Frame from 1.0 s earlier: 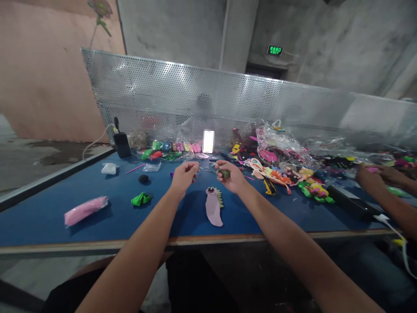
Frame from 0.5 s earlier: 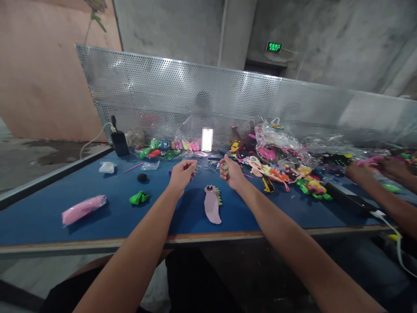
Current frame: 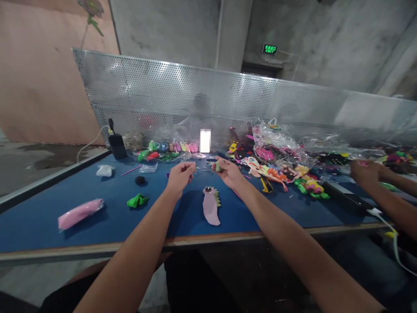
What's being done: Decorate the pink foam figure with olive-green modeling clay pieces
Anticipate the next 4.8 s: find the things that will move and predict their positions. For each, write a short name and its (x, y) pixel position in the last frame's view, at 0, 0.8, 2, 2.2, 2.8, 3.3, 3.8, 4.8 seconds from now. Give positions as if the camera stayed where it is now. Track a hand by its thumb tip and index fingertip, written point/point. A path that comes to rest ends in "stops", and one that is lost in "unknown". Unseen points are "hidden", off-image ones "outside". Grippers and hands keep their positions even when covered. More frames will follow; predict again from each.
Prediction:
olive-green clay lump: (216, 166) (207, 179) stops
small olive-green clay piece: hidden hidden hidden hidden hidden (210, 177) (216, 235) (216, 240)
left hand: (195, 165)/(195, 167) (203, 168)/(199, 167) (202, 170)/(201, 166) (206, 173)/(206, 165) (205, 174)/(206, 171) (208, 179)/(209, 175) (213, 235)/(221, 226) (214, 239)/(223, 234)
right hand: (216, 160)/(217, 160) (202, 175)/(201, 169) (206, 168)/(207, 166) (206, 166)/(206, 169) (205, 170)/(204, 179) (211, 170)/(210, 185) (216, 233)/(211, 246) (216, 236)/(217, 245)

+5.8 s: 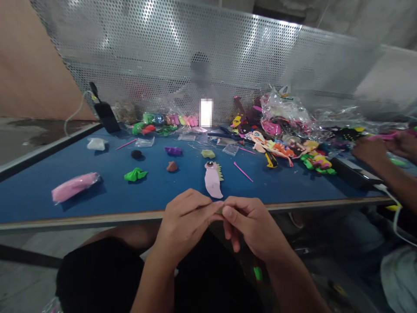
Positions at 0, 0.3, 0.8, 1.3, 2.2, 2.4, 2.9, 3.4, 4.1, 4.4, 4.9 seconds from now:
left hand: (221, 214)/(227, 206) (221, 216)/(229, 206) (220, 217)/(229, 211) (216, 214)/(220, 212) (164, 185)/(167, 187) (163, 187)/(165, 187) (191, 164)/(192, 167) unknown
right hand: (218, 213)/(218, 222) (215, 216)/(218, 220) (221, 215)/(219, 222) (219, 210)/(216, 215) (209, 137)/(210, 136) (209, 145)/(208, 143) (209, 150)/(209, 148) (207, 145)/(209, 146) (218, 139)/(219, 139) (216, 138)/(216, 136) (204, 157)/(199, 163)

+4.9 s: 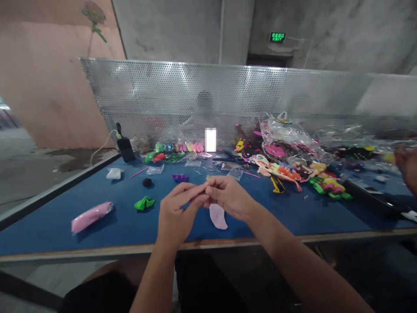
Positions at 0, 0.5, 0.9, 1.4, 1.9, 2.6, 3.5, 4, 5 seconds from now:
small olive-green clay piece: hidden hidden (212, 257) (215, 252) hidden hidden hidden hidden (226, 261)
left hand: (204, 194)/(208, 184) (193, 245)/(201, 241) (211, 258)/(221, 247) (214, 251)/(215, 247) (218, 252)/(226, 249) (219, 250)/(225, 245) (220, 250)/(230, 244) (220, 252)/(227, 243) (224, 261)/(235, 252)
right hand: (206, 188)/(202, 192) (201, 245)/(194, 261) (214, 244)/(214, 266) (213, 245)/(213, 269) (220, 247)/(222, 265) (220, 241)/(215, 254) (224, 246)/(218, 258) (221, 247)/(219, 260) (226, 255)/(224, 265)

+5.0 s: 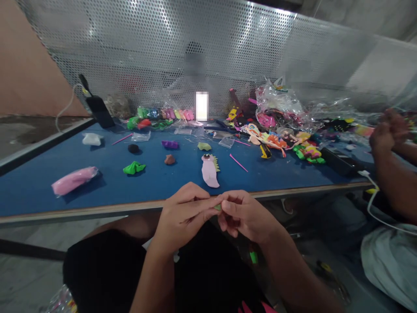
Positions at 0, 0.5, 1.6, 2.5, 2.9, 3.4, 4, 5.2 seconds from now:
small olive-green clay piece: (219, 208) (217, 203) hidden (222, 204) (223, 204) (226, 200) (224, 200) (212, 210)
left hand: (217, 208)/(227, 200) (216, 203)/(222, 201) (220, 212)/(225, 198) (221, 210)/(226, 200) (221, 209)/(225, 198) (222, 203)/(224, 198) (221, 209)/(223, 195) (214, 215)/(217, 206)
right hand: (219, 203)/(217, 212) (218, 199)/(216, 212) (219, 201)/(217, 207) (220, 204)/(224, 220) (222, 204)/(217, 209) (227, 201)/(221, 191) (224, 203)/(221, 206) (228, 186)/(224, 194)

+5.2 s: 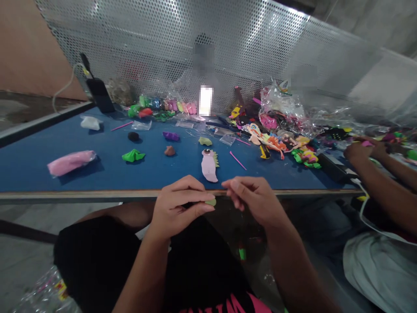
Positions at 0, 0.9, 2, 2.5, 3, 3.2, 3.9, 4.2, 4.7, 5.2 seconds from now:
pink foam figure with green spikes: (208, 165) (216, 160) (215, 175) (222, 171) (220, 173) stops
small olive-green clay piece: (211, 202) (171, 175) (209, 188) (201, 180) (204, 184) (204, 184) (207, 185) (206, 183) (204, 180) (204, 180)
left hand: (212, 206)/(217, 198) (174, 177)/(173, 172) (210, 191)/(210, 182) (202, 181)/(201, 177) (204, 183)/(205, 181) (205, 184)/(207, 184) (210, 186)/(209, 186) (210, 184)/(210, 189) stops
right hand: (228, 180)/(223, 188) (217, 147)/(214, 152) (217, 166)/(214, 170) (227, 163)/(223, 164) (224, 168)/(220, 165) (223, 168)/(220, 166) (214, 178)/(218, 169) stops

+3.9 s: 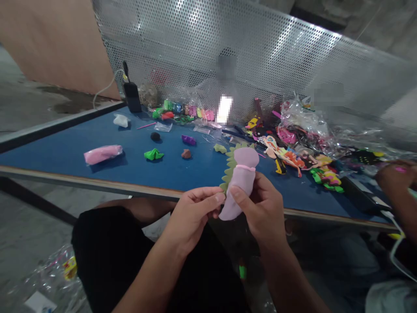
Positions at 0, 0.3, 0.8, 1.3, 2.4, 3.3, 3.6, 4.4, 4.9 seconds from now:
pink foam figure with green spikes: (239, 183) (239, 183) (237, 183) (236, 184) (233, 194) (236, 185) (237, 184) (239, 186) (247, 184)
left hand: (227, 195)/(225, 194) (226, 192)/(225, 197) (226, 193)/(226, 200) (225, 191)/(224, 199) (222, 202)/(223, 196) (220, 193)/(222, 198) (222, 195)/(223, 199) (207, 185)/(215, 185) unknown
right hand: (231, 188)/(235, 178) (230, 189)/(235, 177) (228, 190)/(235, 177) (229, 189)/(234, 178) (230, 186)/(231, 178) (227, 191)/(235, 179) (228, 191)/(235, 180) (233, 189)/(238, 178) (241, 189)/(246, 181)

